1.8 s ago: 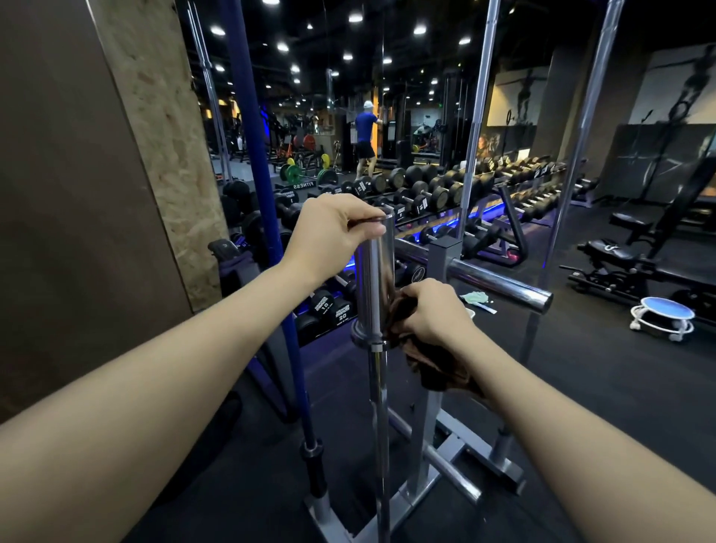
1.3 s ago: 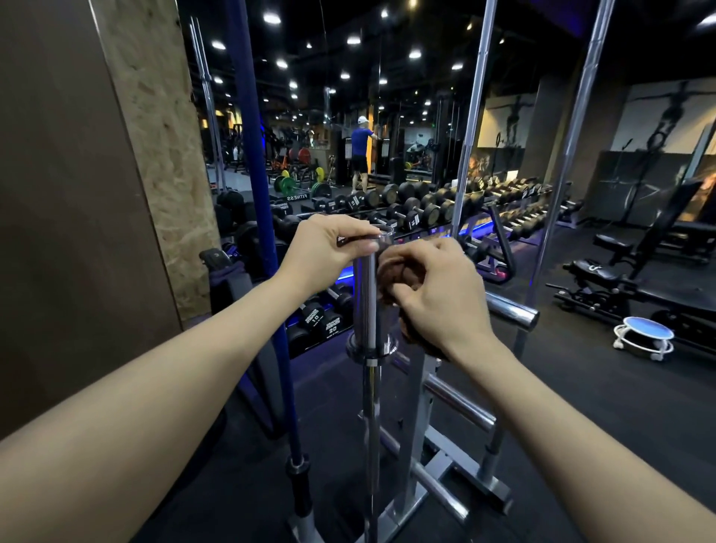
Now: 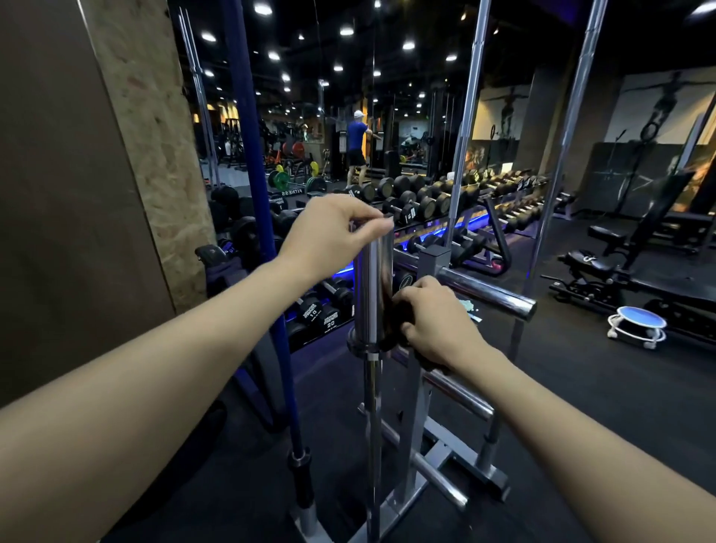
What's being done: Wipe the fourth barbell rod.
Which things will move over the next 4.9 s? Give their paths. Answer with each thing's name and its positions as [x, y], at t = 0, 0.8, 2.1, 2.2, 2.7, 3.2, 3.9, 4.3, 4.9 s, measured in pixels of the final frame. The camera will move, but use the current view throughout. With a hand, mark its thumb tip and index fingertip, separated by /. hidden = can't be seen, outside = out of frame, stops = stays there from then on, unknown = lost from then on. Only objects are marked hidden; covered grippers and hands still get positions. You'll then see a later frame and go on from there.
brown cleaning cloth: [403, 325] [394, 291] [407, 347] [411, 348] [412, 349] [412, 357] [409, 350] [412, 369] [436, 370]
left hand: [387, 219]/[381, 224] [368, 229]/[379, 223] [374, 231]/[377, 223] [365, 231]/[371, 218] [384, 228]/[383, 218] [390, 230]/[387, 222] [380, 230]/[382, 217] [369, 236]/[376, 221] [371, 235]/[377, 218]
right hand: [408, 321]/[393, 299] [380, 265]/[376, 248] [408, 327]/[387, 323] [409, 324]/[383, 318] [408, 325]/[387, 320] [410, 332]/[385, 327] [413, 328]/[384, 317] [403, 345]/[378, 345] [434, 344]/[403, 332]

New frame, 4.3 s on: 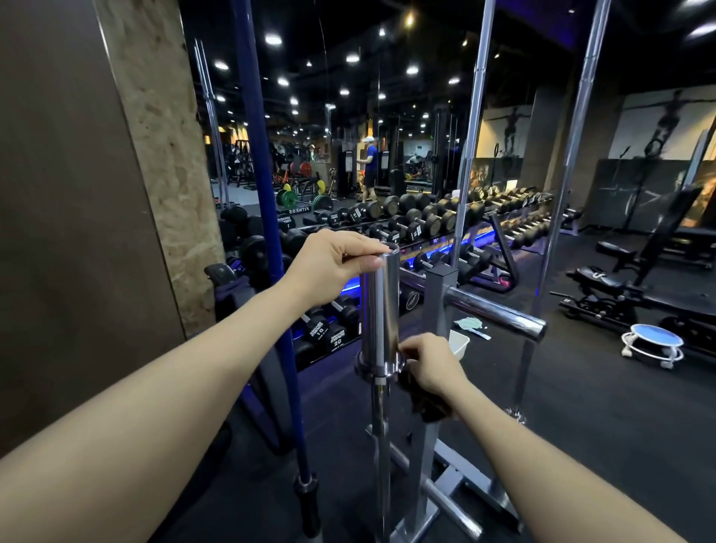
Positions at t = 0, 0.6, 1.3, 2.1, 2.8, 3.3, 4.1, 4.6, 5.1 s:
brown cleaning cloth: [423, 394] [447, 395] [420, 409] [405, 446] [391, 433] [392, 424] [388, 447] [382, 448] [390, 427]
left hand: [378, 261]/[385, 246] [380, 260]/[386, 244] [385, 258]/[388, 242] [368, 363]/[359, 343] [390, 373]/[372, 347] [392, 372]/[377, 346] [391, 372]/[371, 342] [389, 372]/[371, 340] [395, 371]/[374, 341]
right hand: [413, 369]/[388, 369] [444, 368]/[412, 356] [409, 380]/[395, 367] [398, 410]/[406, 393] [392, 406]/[391, 390] [389, 403]/[392, 386] [393, 422]/[387, 402] [388, 420]/[387, 404] [387, 400]/[405, 380]

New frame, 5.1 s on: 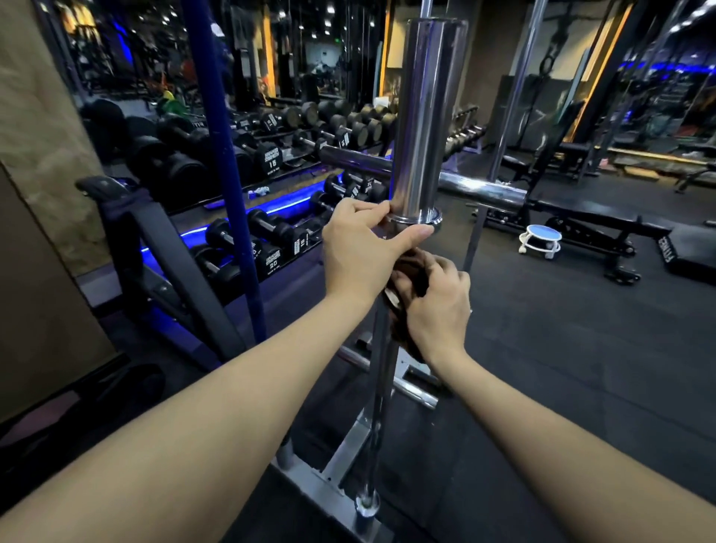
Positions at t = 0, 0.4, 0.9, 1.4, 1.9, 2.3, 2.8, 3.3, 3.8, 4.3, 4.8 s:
brown cleaning cloth: [405, 302] [400, 289] [393, 272] [389, 300] [400, 272] [393, 313] [393, 314] [396, 314] [394, 302] [393, 299] [399, 311]
left hand: [428, 224]/[388, 197] [427, 217]/[397, 223] [399, 234]/[386, 206] [381, 359]/[380, 354] [397, 364]/[391, 354] [398, 362]/[389, 359] [398, 359]/[385, 353] stops
right hand: [401, 272]/[415, 250] [396, 266]/[417, 243] [375, 274]/[411, 246] [381, 286]/[406, 259] [390, 250]/[421, 222] [383, 292]/[406, 267] [382, 291]/[408, 266] [380, 288]/[411, 265] [389, 266]/[412, 249] [391, 266]/[411, 253] [389, 261]/[412, 246]

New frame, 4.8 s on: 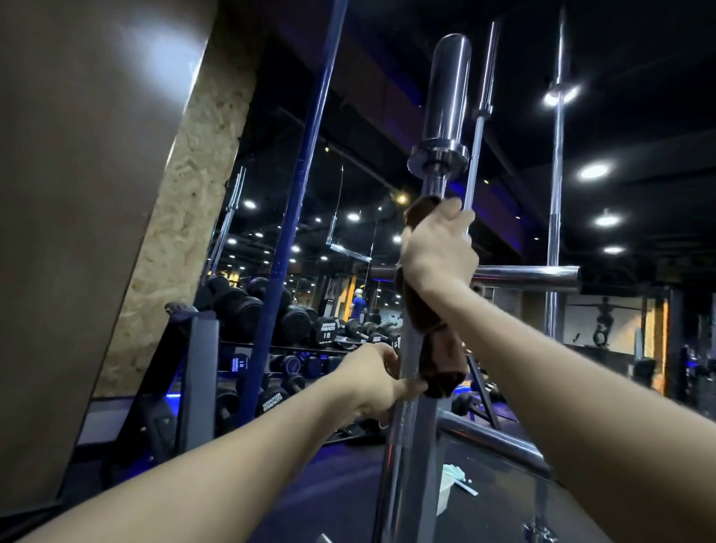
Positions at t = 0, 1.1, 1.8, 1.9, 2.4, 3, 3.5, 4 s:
brown cleaning cloth: [431, 319] [435, 424] outside outside outside outside [391, 266] [435, 218]
left hand: [427, 383]/[409, 376] [403, 405]/[391, 396] outside outside outside [520, 442]/[527, 525] [393, 217]/[369, 227] [456, 179]/[426, 192]
right hand: [419, 223]/[444, 212] [401, 316]/[426, 319] [525, 447]/[518, 530] [527, 476]/outside outside [521, 435]/[498, 438] [482, 237]/[475, 252] [472, 164]/[457, 186]

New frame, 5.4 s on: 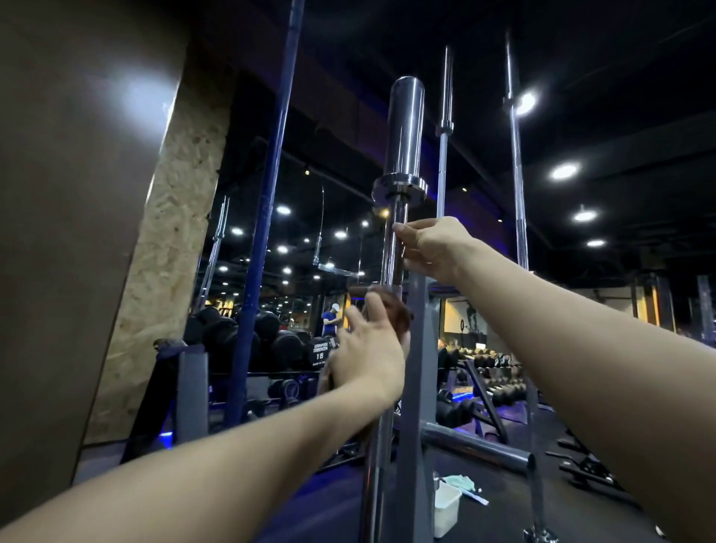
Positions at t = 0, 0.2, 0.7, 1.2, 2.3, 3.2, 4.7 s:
brown cleaning cloth: [378, 319] [379, 322] [376, 331] [375, 356] [372, 367] [376, 316] [372, 365]
left hand: [409, 327]/[376, 304] [405, 330]/[366, 305] [407, 327]/[370, 308] [404, 357]/[366, 333] [401, 379]/[369, 345] [388, 319]/[369, 292] [400, 363]/[362, 347]
right hand: [388, 227]/[394, 232] [389, 249]/[391, 253] [384, 248]/[390, 252] [385, 272]/[389, 279] [383, 273]/[388, 280] [385, 277]/[388, 273] [380, 293]/[389, 314]

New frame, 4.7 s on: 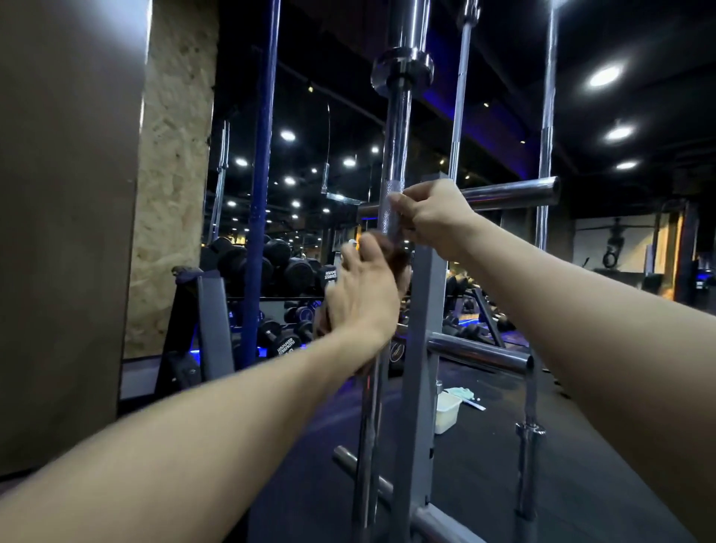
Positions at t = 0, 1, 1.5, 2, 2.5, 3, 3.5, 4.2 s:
brown cleaning cloth: [378, 266] [378, 306] [377, 300] [377, 321] [378, 310] [370, 382] [362, 413] [323, 524]
left hand: [407, 264]/[369, 249] [405, 304]/[363, 285] [405, 300]/[364, 281] [404, 316]/[362, 297] [401, 308]/[360, 285] [399, 380]/[358, 353] [395, 409]/[354, 379] [380, 458]/[342, 428]
right hand: [388, 194]/[396, 214] [382, 236]/[390, 245] [381, 236]/[388, 244] [381, 241]/[391, 243] [378, 239]/[385, 243] [378, 245]/[389, 254] [380, 283]/[385, 288] [384, 326]/[388, 322]

